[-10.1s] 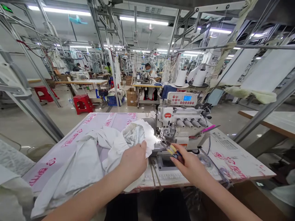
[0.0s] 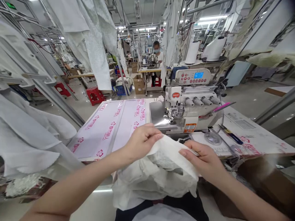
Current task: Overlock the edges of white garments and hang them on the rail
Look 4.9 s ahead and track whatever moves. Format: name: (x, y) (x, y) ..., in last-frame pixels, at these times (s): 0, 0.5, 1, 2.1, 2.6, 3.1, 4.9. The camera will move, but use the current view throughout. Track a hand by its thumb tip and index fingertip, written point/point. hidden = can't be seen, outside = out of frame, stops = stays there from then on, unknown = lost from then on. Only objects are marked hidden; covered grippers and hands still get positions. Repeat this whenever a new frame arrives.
white pants with waistband: (157, 172) (194, 167) (129, 124) (140, 124) (143, 122) (141, 127) (146, 146)
left hand: (162, 136)/(165, 140) (142, 203)/(143, 193) (158, 124)/(157, 123) (166, 108)/(166, 110) (158, 107)/(156, 104) (136, 122)/(135, 124) (177, 188)/(180, 190)

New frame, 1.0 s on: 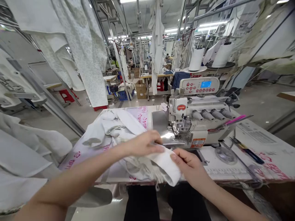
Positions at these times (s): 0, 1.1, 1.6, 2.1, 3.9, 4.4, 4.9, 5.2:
white pants with waistband: (129, 144) (142, 142) (146, 139) (143, 144) (149, 171) (149, 166) (150, 159) (148, 151)
left hand: (163, 146)/(162, 143) (171, 121)/(172, 123) (163, 120)/(160, 117) (137, 137)/(137, 139) outside (145, 151)/(144, 158) (144, 131)/(144, 137) (145, 115)/(145, 120)
right hand: (171, 154)/(172, 163) (181, 149)/(184, 161) (179, 148)/(184, 156) (181, 159)/(183, 169) outside unknown

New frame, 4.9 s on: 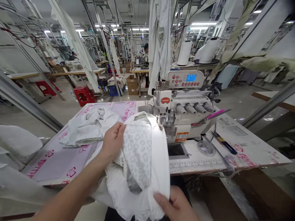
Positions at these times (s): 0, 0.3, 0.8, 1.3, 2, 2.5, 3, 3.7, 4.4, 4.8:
white pants with waistband: (129, 157) (127, 148) (124, 144) (127, 180) (127, 173) (127, 162) (124, 147) (131, 176) (128, 167) (130, 164)
left hand: (124, 126)/(124, 132) (126, 109)/(127, 115) (151, 154)/(153, 157) outside (129, 160)/(127, 166) (124, 132)/(117, 141) (129, 108)/(128, 112) outside (143, 161)/(138, 157) (133, 136)/(129, 145)

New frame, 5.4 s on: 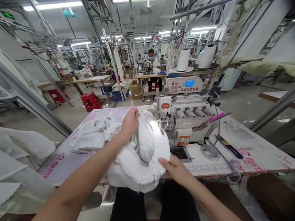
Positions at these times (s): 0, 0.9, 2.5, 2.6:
white pants with waistband: (131, 147) (133, 177) (134, 165) (134, 165)
left hand: (140, 116)/(140, 119) outside (135, 142)/(136, 143) (134, 138)/(135, 141)
right hand: (160, 159)/(161, 168) outside unknown

